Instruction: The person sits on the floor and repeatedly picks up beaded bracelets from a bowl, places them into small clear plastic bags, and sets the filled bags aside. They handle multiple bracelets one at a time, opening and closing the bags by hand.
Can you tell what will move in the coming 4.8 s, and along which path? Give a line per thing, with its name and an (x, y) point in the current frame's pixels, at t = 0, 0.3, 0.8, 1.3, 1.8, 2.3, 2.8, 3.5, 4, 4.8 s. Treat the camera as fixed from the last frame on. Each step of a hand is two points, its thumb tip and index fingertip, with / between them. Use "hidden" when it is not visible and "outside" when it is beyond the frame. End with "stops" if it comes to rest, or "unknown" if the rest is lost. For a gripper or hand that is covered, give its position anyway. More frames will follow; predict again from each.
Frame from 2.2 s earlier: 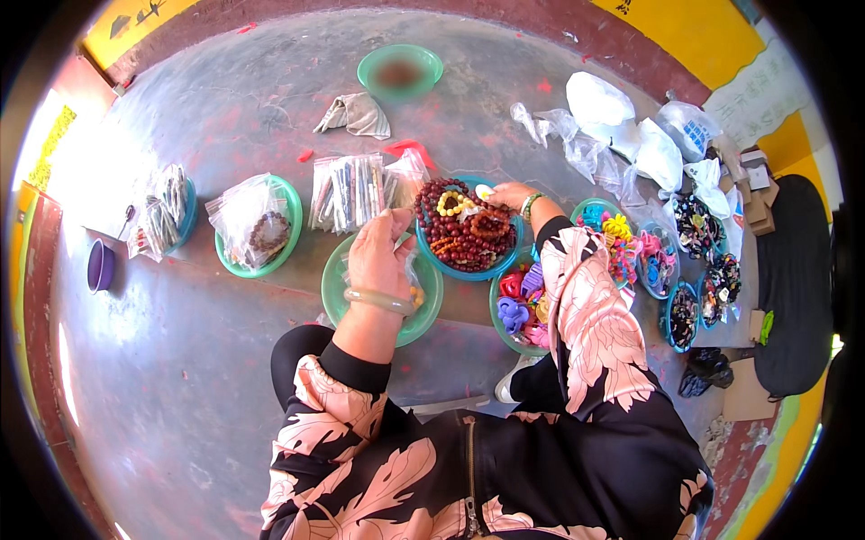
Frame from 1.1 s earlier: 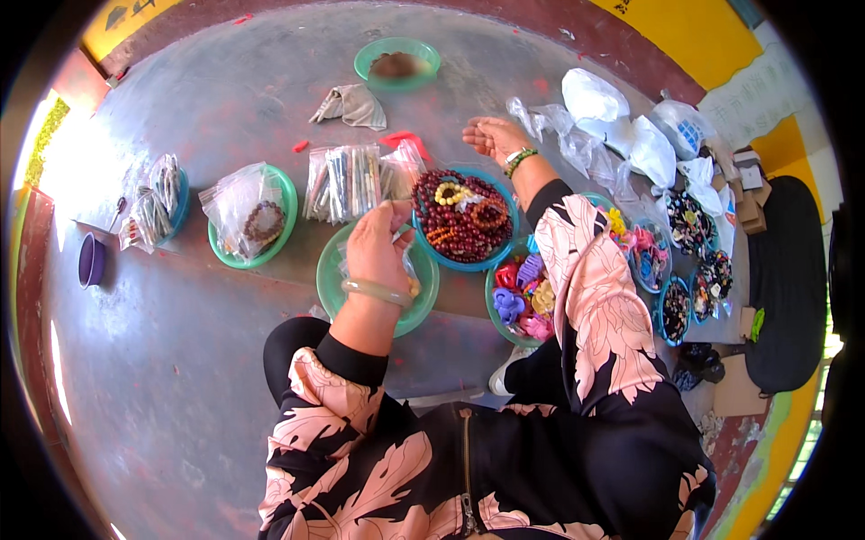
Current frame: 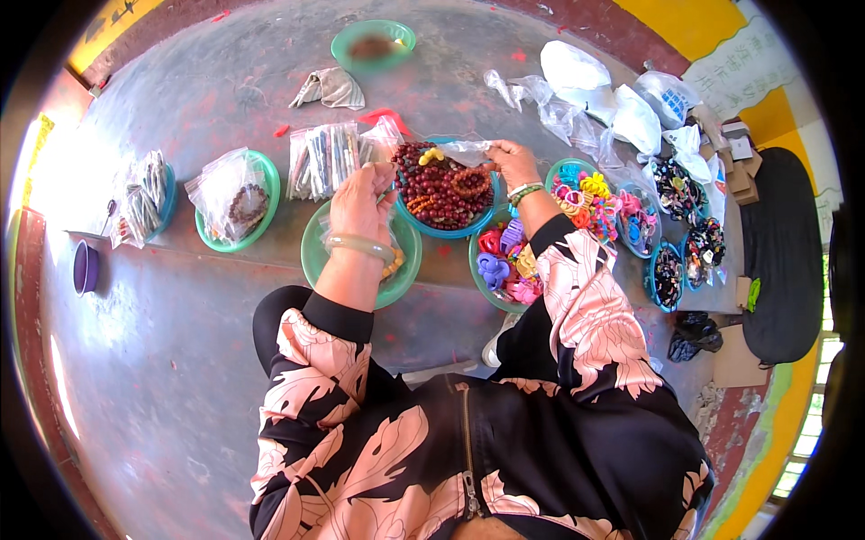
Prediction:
clear zip bag: (465, 151) (472, 161) (471, 196) (489, 198) (469, 210) (461, 243) (445, 211) (444, 252) (436, 253) (442, 269)
left hand: (368, 167)/(382, 166) (377, 167)/(388, 167) (415, 184)/(420, 188) (433, 197)/(437, 187) (377, 167)/(384, 170) (437, 223)/(434, 218) (429, 187)/(432, 199) (426, 228)/(423, 238) (394, 240)/(395, 216) (414, 229)/(412, 227)
right hand: (487, 148)/(482, 148) (505, 145)/(500, 147) (503, 164)/(495, 165) (501, 161)/(482, 163) (499, 173)/(494, 172) (456, 222)/(446, 208) (461, 207)/(463, 201) (435, 239)/(430, 251) (435, 244)/(436, 242) (469, 188)/(462, 168)

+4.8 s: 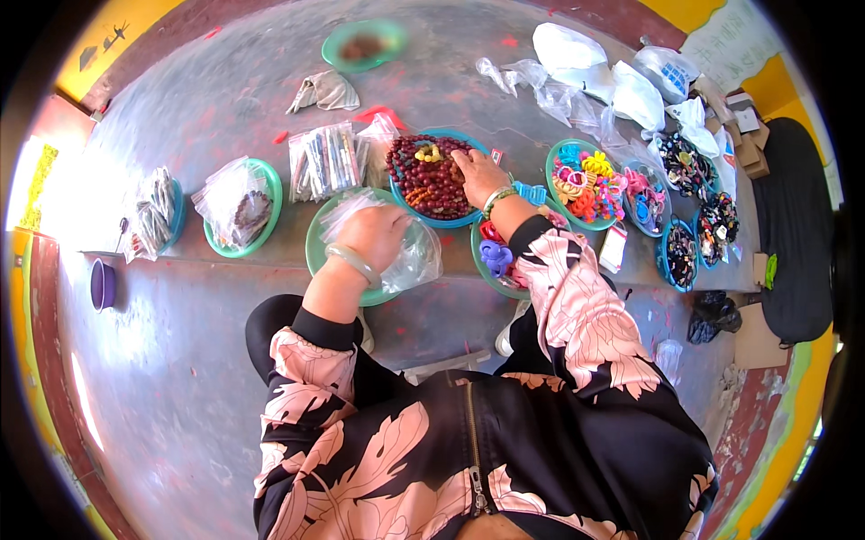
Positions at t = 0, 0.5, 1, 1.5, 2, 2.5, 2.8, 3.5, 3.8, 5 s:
clear zip bag: (412, 254) (415, 252) (420, 248) (435, 240) (425, 229) (412, 199) (403, 181) (393, 156) (384, 167) (374, 241)
orange-brown bead bracelet: (459, 167) (474, 163) (456, 164) (429, 199) (424, 211) (412, 211) (404, 210) (411, 197) (401, 204) (388, 260)
left hand: (406, 221)/(405, 219) (412, 216)/(406, 220) (401, 209)/(397, 216) (408, 190)/(408, 213) (415, 189)/(418, 208) (387, 173)/(393, 187) (353, 157)/(369, 162) (372, 177)/(384, 184) (386, 210)/(387, 202) (323, 190)/(321, 181)
right hand: (465, 176)/(457, 157) (483, 164)/(483, 159) (469, 152)/(462, 147) (449, 189)/(437, 183) (434, 211)/(427, 204) (457, 163)/(439, 153) (414, 225)/(398, 201) (434, 183)/(415, 177) (428, 189)/(416, 185) (413, 252)/(407, 249)

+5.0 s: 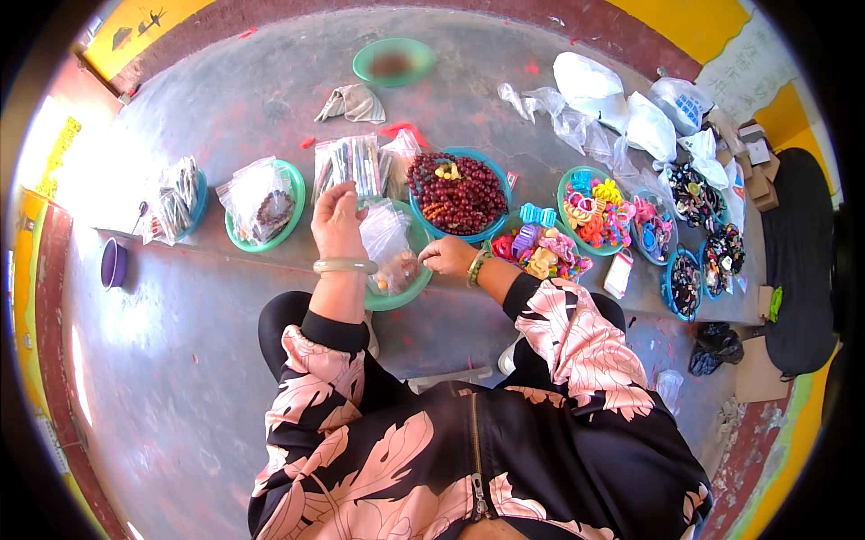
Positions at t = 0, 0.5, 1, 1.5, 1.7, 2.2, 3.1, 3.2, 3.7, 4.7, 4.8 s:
bunch of clear plastic bags: (577, 127) (577, 127) (577, 127) (577, 127) (577, 127) (578, 126) (529, 107) (526, 109) (540, 125) (555, 148) (548, 146)
left hand: (350, 193)/(349, 185) (378, 175)/(384, 169) (404, 180)/(410, 176) (402, 193)/(407, 191) (407, 197)/(412, 194) (418, 196)/(423, 195) (423, 201)/(428, 201) (422, 201)/(427, 201) (427, 206)/(433, 206) (432, 215)/(439, 215) (431, 215)/(438, 215)
right hand: (427, 262)/(421, 259) (543, 163)/(537, 163) (642, 195)/(655, 185) (630, 190)/(632, 164) (623, 188)/(624, 173) (583, 152)/(597, 122) (526, 122)/(526, 114) (524, 124)/(524, 115) (560, 128)/(566, 128) (561, 169)/(567, 159) (556, 165)/(560, 160)

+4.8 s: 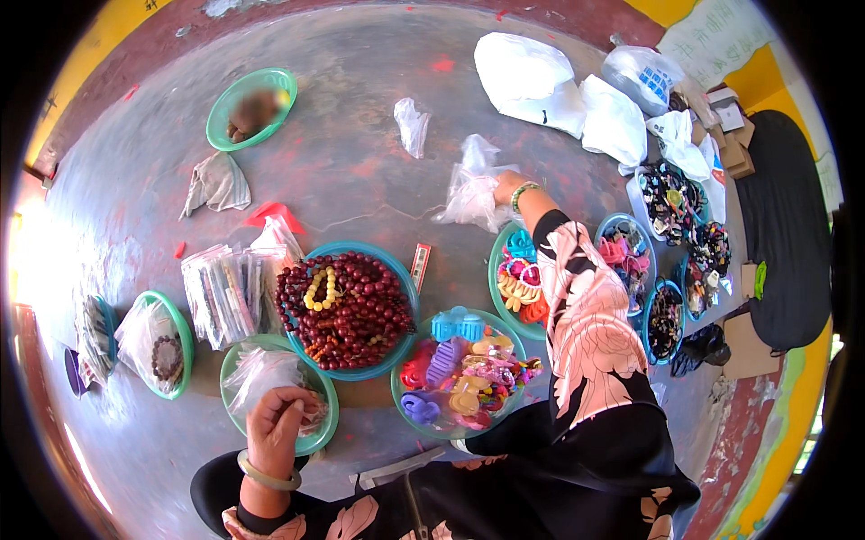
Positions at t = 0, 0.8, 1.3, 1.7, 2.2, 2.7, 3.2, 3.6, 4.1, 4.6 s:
bunch of clear plastic bags: (476, 186) (411, 175) (495, 198) (541, 279) (449, 246) (447, 259) (448, 389) stops
small crumpled clear bag: (411, 127) (376, 166) (369, 202) stops
clear zip bag: hidden hidden hidden hidden hidden (452, 259) (411, 322) (323, 404) (309, 400) (322, 408)
left hand: (298, 402)/(307, 396) (294, 413)/(304, 408) (299, 427)/(310, 421) (334, 430)/(344, 423) (349, 438)/(352, 427) (358, 441)/(363, 430) (349, 428)/(351, 420) (319, 421)/(323, 421) (291, 438)/(295, 423) (274, 420)/(284, 423)
right hand: (491, 204)/(498, 191) (415, 169)/(400, 154) (510, 198)/(509, 188) (558, 267)/(557, 260) (445, 259)/(455, 242) (488, 258)/(492, 260) (446, 360)/(449, 351) (348, 445)/(350, 435) (371, 406)/(378, 357) (407, 381)/(417, 382)

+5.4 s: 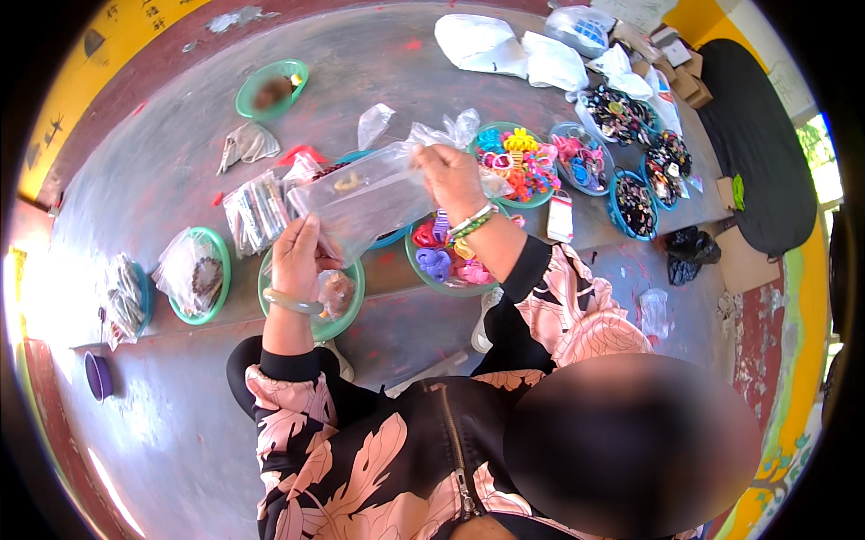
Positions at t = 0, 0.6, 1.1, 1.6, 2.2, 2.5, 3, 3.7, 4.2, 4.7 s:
clear zip bag: (365, 201) (368, 212) (366, 205) (357, 199) (352, 237) (340, 236) (336, 230) (327, 282) (319, 294) (266, 279)
left hand: (311, 217)/(323, 229) (326, 224)/(339, 235) (315, 221)/(328, 232) (319, 224)/(325, 228) (358, 232)/(363, 236) (347, 227)/(356, 229) (330, 225)/(334, 227) (329, 262)/(338, 245) (321, 271)/(318, 266) (242, 270)/(243, 273)
right hand: (417, 147)/(415, 171) (419, 144)/(416, 166) (418, 147)/(416, 164) (351, 224)/(357, 215) (356, 220)/(359, 222) (361, 211)/(361, 215) (364, 206)/(363, 211) (365, 254)/(367, 259) (369, 215)/(371, 216) (375, 201)/(383, 192)

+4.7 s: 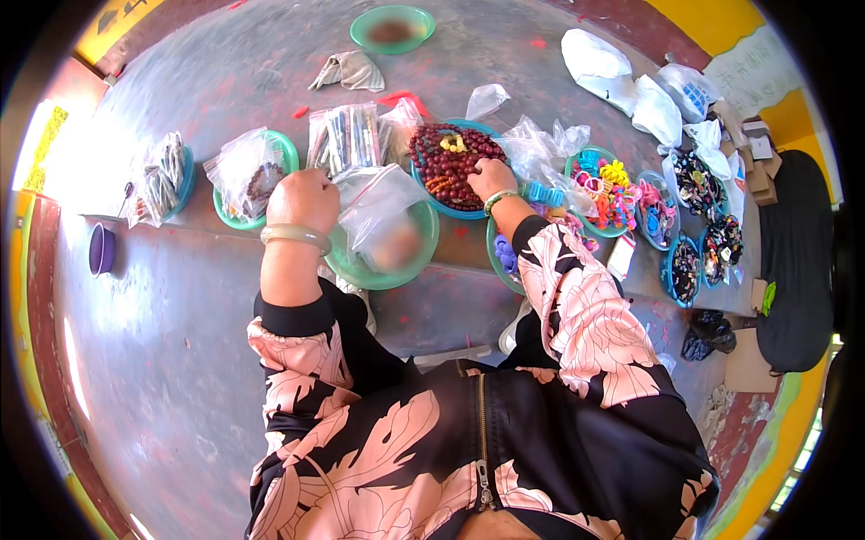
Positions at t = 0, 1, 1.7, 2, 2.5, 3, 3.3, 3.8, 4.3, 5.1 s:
clear zip bag: (378, 202) (487, 229) (472, 272) (461, 259) (400, 214) (362, 241) (378, 228) (409, 234) stops
dark red bead bracelet: (472, 173) (480, 187) (452, 216) (451, 200) (438, 208) (400, 251) (397, 247) (404, 248) stops
clear zip bag: (570, 192) (570, 192) (570, 192) (570, 192) (570, 192) (570, 192) (570, 192) (568, 189) (566, 186) (482, 170)
left hand: (332, 185)/(328, 189) (428, 189)/(421, 193) (433, 183)/(427, 194) (414, 159)/(412, 174) (349, 121)/(371, 130) (306, 126)/(328, 129) (316, 124)/(335, 125) (316, 124)/(327, 135) (354, 120)/(361, 133) (454, 161)/(462, 150)
right hand: (472, 174)/(480, 168) (490, 178)/(477, 163) (470, 194)/(457, 175) (470, 204)/(453, 158) (451, 186)/(440, 179) (403, 238)/(394, 235) (411, 235)/(407, 221) (517, 143)/(515, 145) (566, 199)/(578, 193) (522, 176)/(509, 171)

